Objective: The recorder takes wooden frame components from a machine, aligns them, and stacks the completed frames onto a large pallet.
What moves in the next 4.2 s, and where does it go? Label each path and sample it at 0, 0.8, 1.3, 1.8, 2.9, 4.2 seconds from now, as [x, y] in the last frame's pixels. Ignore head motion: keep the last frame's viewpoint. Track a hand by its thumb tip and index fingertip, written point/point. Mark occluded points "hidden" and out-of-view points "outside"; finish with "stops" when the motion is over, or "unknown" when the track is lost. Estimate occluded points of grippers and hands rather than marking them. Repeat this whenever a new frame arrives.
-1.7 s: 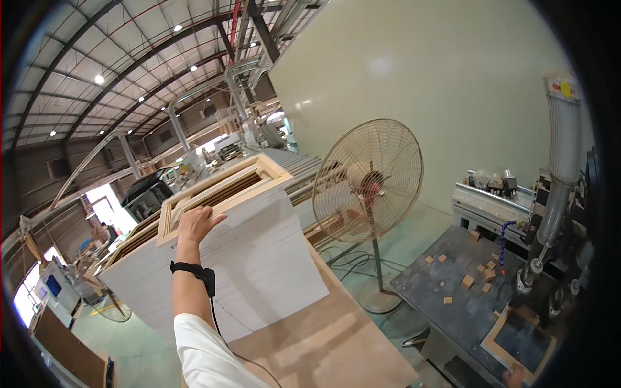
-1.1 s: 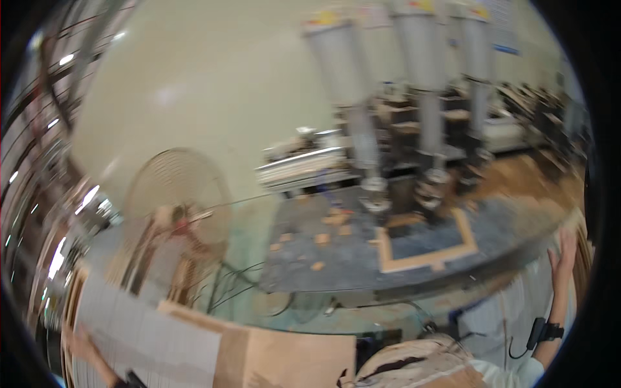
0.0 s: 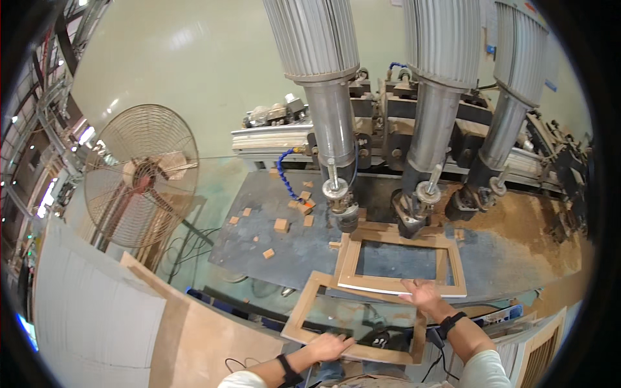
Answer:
rectangular wooden frame: [357, 318] [162, 376] [166, 366] [140, 355] [140, 355] hidden
rectangular wooden frame: [402, 264] [385, 258] [382, 256] [387, 257] [215, 365] [165, 362]
rectangular wooden frame: hidden hidden hidden [503, 384] [383, 261] [382, 266]
left hand: [341, 349]/[347, 341] [197, 387]/[188, 386] [187, 378]/[179, 378] [383, 297]/[382, 275] outside [296, 334]/[281, 317]
right hand: [400, 299]/[404, 282] [395, 284]/[395, 265] [532, 334]/[552, 307] outside/[502, 386] [394, 286]/[392, 270] unknown

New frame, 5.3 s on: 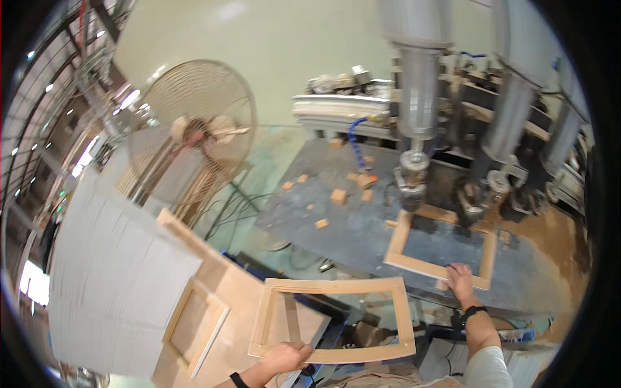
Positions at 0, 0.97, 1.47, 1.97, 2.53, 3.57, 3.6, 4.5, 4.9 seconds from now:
rectangular wooden frame: [333, 319] [190, 323] [194, 320] [198, 319] [198, 319] hidden hidden hidden hidden
rectangular wooden frame: [441, 245] [444, 246] [443, 243] [442, 245] [388, 310] [187, 321] [189, 320] [196, 306] [196, 306]
rectangular wooden frame: hidden hidden hidden [499, 306] [447, 245] [433, 249] [435, 251] [451, 249] [401, 310]
rectangular wooden frame: hidden hidden hidden hidden hidden hidden hidden [504, 313] [446, 250]
left hand: [307, 365]/[309, 351] [214, 352]/[204, 351] [223, 329]/[208, 320] [429, 285]/[434, 262] [359, 347]/[366, 338] [217, 346]/[206, 343] [216, 347]/[205, 344] [425, 291]/[430, 270] [373, 346]/[384, 332]
right hand: [446, 285]/[450, 269] [471, 308]/[473, 290] unknown

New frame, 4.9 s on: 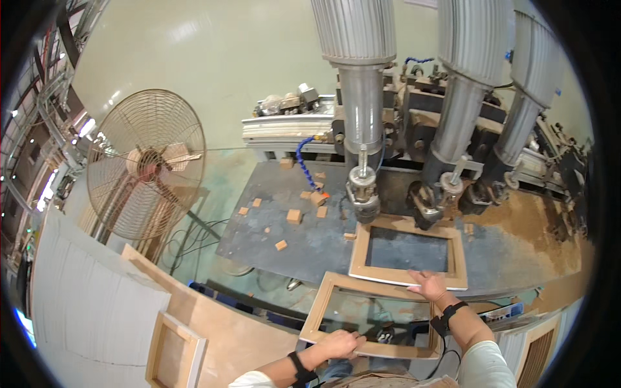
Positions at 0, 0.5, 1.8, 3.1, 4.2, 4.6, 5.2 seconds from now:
rectangular wooden frame: [374, 316] [210, 355] [172, 344] hidden hidden hidden hidden
rectangular wooden frame: [408, 252] [399, 255] [394, 254] [166, 365] [165, 350] stops
rectangular wooden frame: hidden hidden [512, 347] [389, 259] [389, 258] [394, 274] [210, 346]
rectangular wooden frame: hidden hidden hidden hidden [503, 340] [421, 268] [404, 252]
left hand: [355, 354]/[363, 340] outside [389, 289]/[389, 268] outside [389, 287]/[388, 267] [382, 318]/[386, 307] outside/[223, 385]
right hand: [411, 290]/[413, 273] [412, 280]/[412, 262] outside/[501, 377] [414, 276]/[416, 260] [480, 385]/[496, 364] [424, 307]/[425, 288] [409, 280]/[411, 262]

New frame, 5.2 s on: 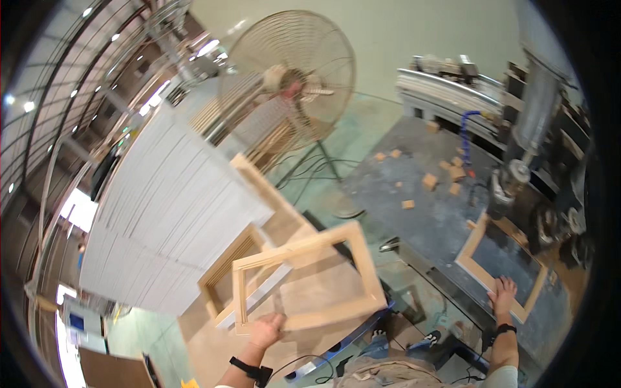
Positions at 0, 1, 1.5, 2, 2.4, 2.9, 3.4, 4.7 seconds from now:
rectangular wooden frame: [307, 281] [239, 272] [307, 279] [307, 279] [307, 279] hidden hidden hidden
rectangular wooden frame: [503, 266] [499, 258] [506, 267] [443, 311] [326, 282] [233, 276] [237, 275] [242, 279]
rectangular wooden frame: hidden hidden [530, 366] [509, 271] [500, 264] [502, 267] [504, 262] [385, 302]
left hand: [290, 329]/[283, 321] [285, 289]/[266, 276] [483, 303]/[492, 281] [405, 341]/[418, 330] [301, 333]/[299, 316] [245, 304]/[234, 297] [250, 298]/[235, 291] [343, 340]/[346, 329]

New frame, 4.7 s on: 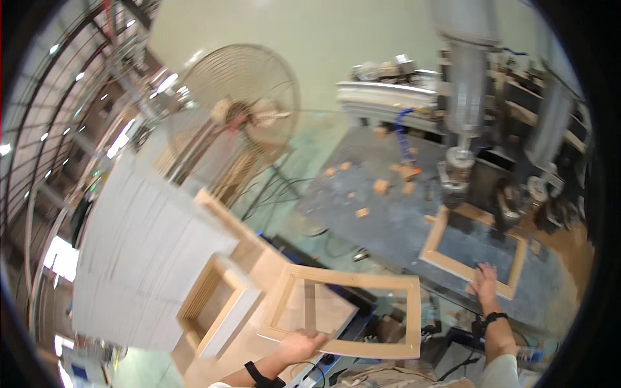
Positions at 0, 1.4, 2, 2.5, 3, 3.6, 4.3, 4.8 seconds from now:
rectangular wooden frame: [343, 310] [223, 290] [223, 290] [223, 290] [223, 290] hidden hidden hidden
rectangular wooden frame: [475, 248] [481, 254] [474, 264] [398, 302] [263, 295] [191, 287] [184, 314] [208, 294]
rectangular wooden frame: hidden hidden hidden [484, 258] [474, 249] [444, 284] stops
left hand: [320, 351]/[320, 340] [351, 281]/[344, 264] [446, 296]/[453, 286] [363, 340]/[374, 327] [274, 349]/[267, 332] [217, 323]/[202, 318] [194, 344]/[208, 338] [202, 354]/[201, 352]

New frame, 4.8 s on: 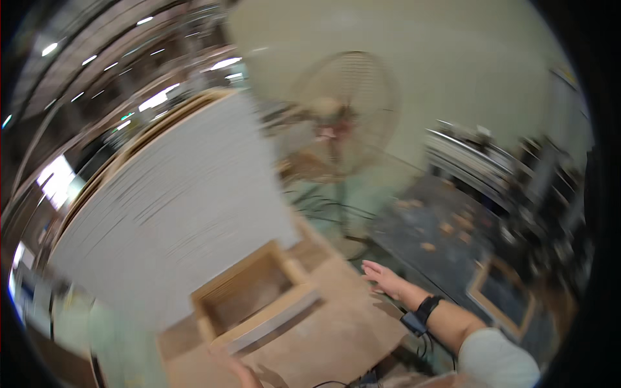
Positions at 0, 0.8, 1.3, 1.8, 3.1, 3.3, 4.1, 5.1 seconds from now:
rectangular wooden frame: [250, 293] [338, 295] [465, 274] [465, 274] hidden hidden hidden hidden
rectangular wooden frame: [502, 296] [503, 290] [503, 294] [474, 335] [241, 301] [246, 302] [275, 295] hidden
rectangular wooden frame: hidden hidden [517, 321] [498, 293] [493, 291] [493, 291] [482, 301] [241, 304]
rectangular wooden frame: hidden hidden hidden hidden hidden hidden [510, 310] [491, 289]
left hand: [211, 360]/[205, 356] [473, 323]/[482, 305] [469, 319]/[478, 303] [428, 372]/[437, 360] [246, 339]/[230, 331] [256, 335]/[238, 319] [462, 321]/[467, 314] [252, 346]/[233, 338]

